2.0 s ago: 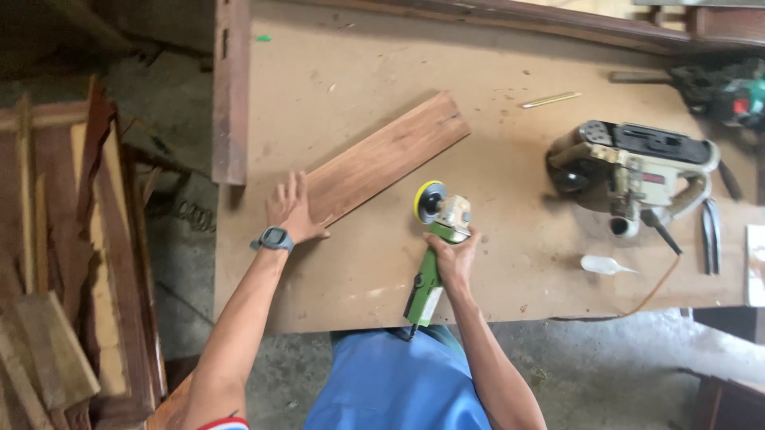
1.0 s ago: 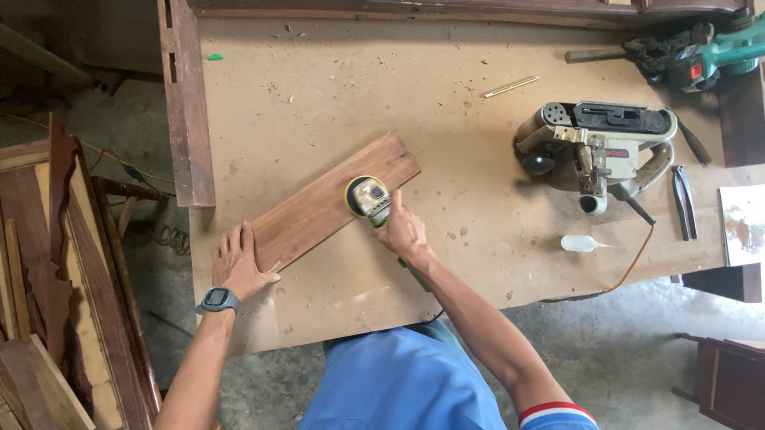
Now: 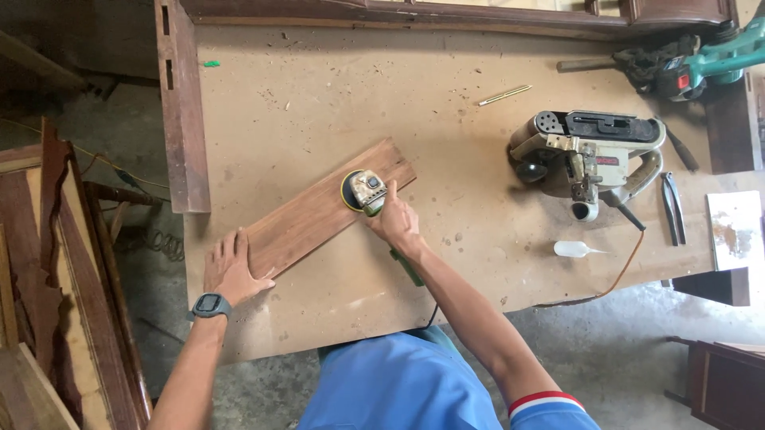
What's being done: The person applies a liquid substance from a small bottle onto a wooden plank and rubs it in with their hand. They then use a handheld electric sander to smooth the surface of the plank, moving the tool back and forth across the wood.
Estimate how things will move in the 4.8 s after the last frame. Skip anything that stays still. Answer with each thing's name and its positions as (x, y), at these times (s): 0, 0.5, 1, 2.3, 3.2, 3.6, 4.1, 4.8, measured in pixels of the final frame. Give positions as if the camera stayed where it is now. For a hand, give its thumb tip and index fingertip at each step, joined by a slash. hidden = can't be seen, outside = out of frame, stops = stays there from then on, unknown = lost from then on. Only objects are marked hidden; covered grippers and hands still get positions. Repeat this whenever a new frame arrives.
reddish-brown wooden plank: (323, 210) (324, 211) (311, 197) (324, 211) (324, 210) (321, 215) (318, 216) (325, 214)
green handheld disc sander: (382, 221) (443, 210) (447, 246) (375, 217) (362, 227) (346, 225) (405, 200) (339, 242)
left hand: (275, 284)/(243, 231) (269, 284)/(251, 235) (235, 245)/(237, 236) (282, 284)/(251, 230) (282, 282)/(238, 228) (277, 284)/(228, 229) stops
right hand: (365, 222)/(387, 187) (429, 190)/(466, 178) (439, 226)/(471, 224) (357, 222)/(380, 182) (343, 228)/(369, 187) (334, 236)/(350, 195) (387, 193)/(416, 163) (330, 259)/(340, 222)

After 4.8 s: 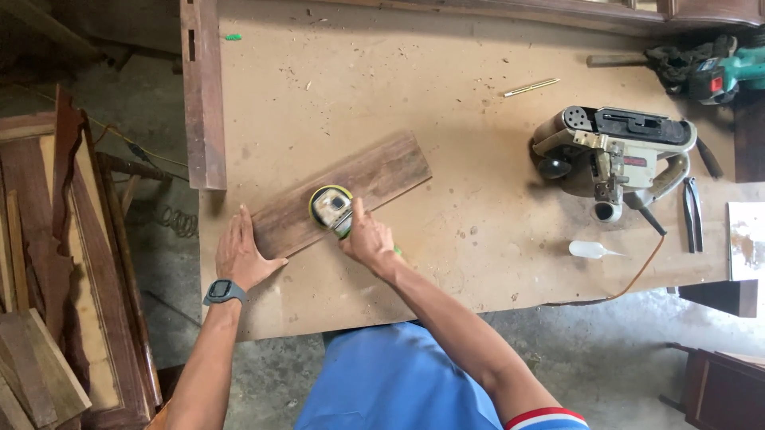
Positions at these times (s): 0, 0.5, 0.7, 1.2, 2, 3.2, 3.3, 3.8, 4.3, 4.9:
green handheld disc sander: (353, 227) (432, 196) (397, 212) (376, 223) (404, 222) (328, 235) (328, 232) (408, 198) (342, 238) (432, 201)
left hand: (287, 265)/(243, 205) (286, 267)/(245, 206) (286, 265)/(243, 206) (287, 266)/(241, 205) (289, 265)/(244, 206) (278, 270)/(231, 215) stops
right hand: (342, 244)/(354, 207) (414, 184)/(448, 158) (377, 206)/(411, 172) (360, 229)/(382, 188) (384, 212)/(415, 183) (320, 251)/(329, 214) (322, 247)/(329, 213) (389, 192)/(419, 159) (329, 258)/(344, 218) (412, 189)/(451, 161)

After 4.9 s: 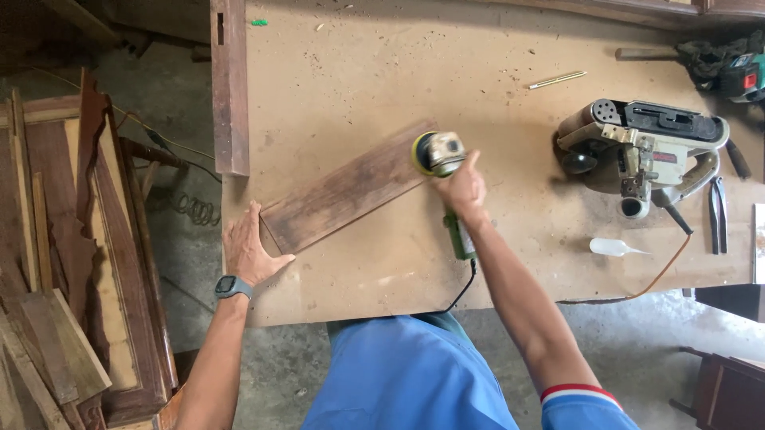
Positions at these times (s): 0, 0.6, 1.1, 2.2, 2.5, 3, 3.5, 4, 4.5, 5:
reddish-brown wooden plank: (354, 189) (357, 190) (359, 190) (324, 172) (316, 175) (377, 177) (370, 180) (382, 178) stops
green handheld disc sander: (451, 192) (363, 216) (459, 184) (497, 254) (505, 258) (499, 250) (485, 248) (476, 234) (512, 243) (506, 191)
left hand: (292, 258)/(253, 199) (292, 261)/(250, 201) (294, 261)/(262, 204) (328, 171)/(346, 155) (309, 170)/(317, 169) (369, 198)/(362, 158) (310, 172)/(294, 137) (450, 316)/(447, 270) (494, 312)/(469, 249) (519, 240)/(482, 213)
right hand: (430, 180)/(471, 152) (356, 232)/(366, 200) (443, 171)/(477, 150) (493, 235)/(522, 240) (502, 239)/(529, 248) (495, 226)/(523, 233) (481, 228)/(508, 233) (467, 207)/(490, 211) (505, 218)/(499, 216) (539, 242)/(539, 231)

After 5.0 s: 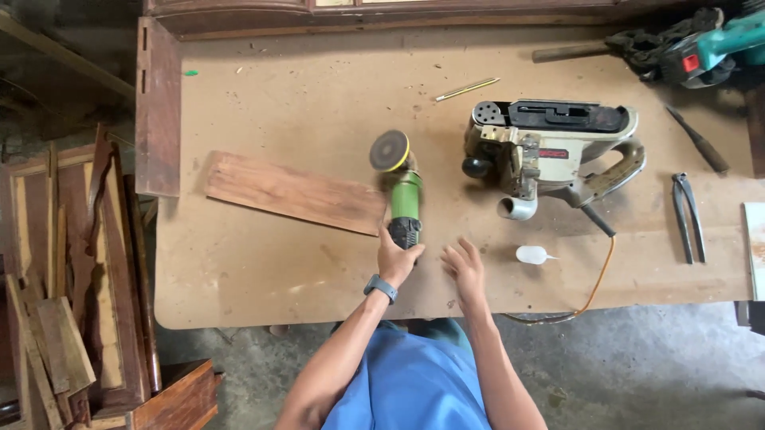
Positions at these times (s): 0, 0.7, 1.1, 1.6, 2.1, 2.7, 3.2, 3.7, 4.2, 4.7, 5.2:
green handheld disc sander: (403, 197) (404, 183) (391, 179) (406, 193) stops
small white plastic squeeze bottle: (533, 254) (530, 260) (535, 248) (562, 238) (554, 240) hidden hidden hidden hidden hidden hidden
left hand: (424, 247)/(392, 221) (415, 231)/(383, 208) (406, 228)/(372, 202) (341, 257)/(332, 247) (296, 328)/(282, 312) outside unknown
right hand: (448, 248)/(459, 239) (503, 259)/(543, 256) (508, 243)/(532, 242) (540, 235)/(561, 242) (367, 306)/(363, 283) (344, 220)/(367, 207) (180, 419)/(173, 404) outside outside outside outside

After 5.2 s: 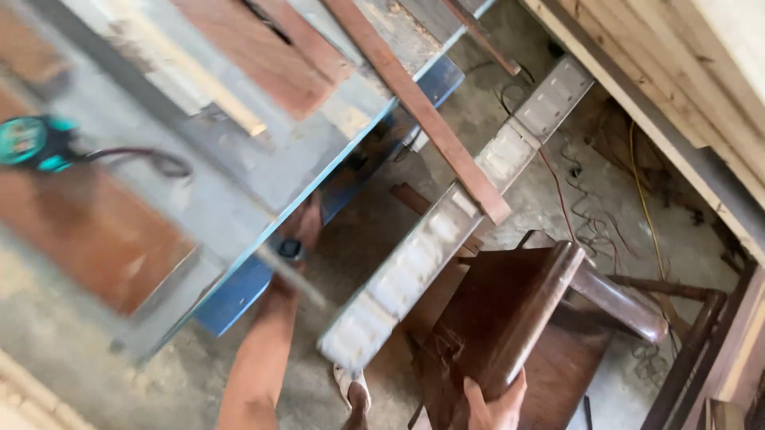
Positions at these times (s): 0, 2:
left hand: (308, 209)/(313, 183) outside
right hand: (469, 379)/(522, 366) outside

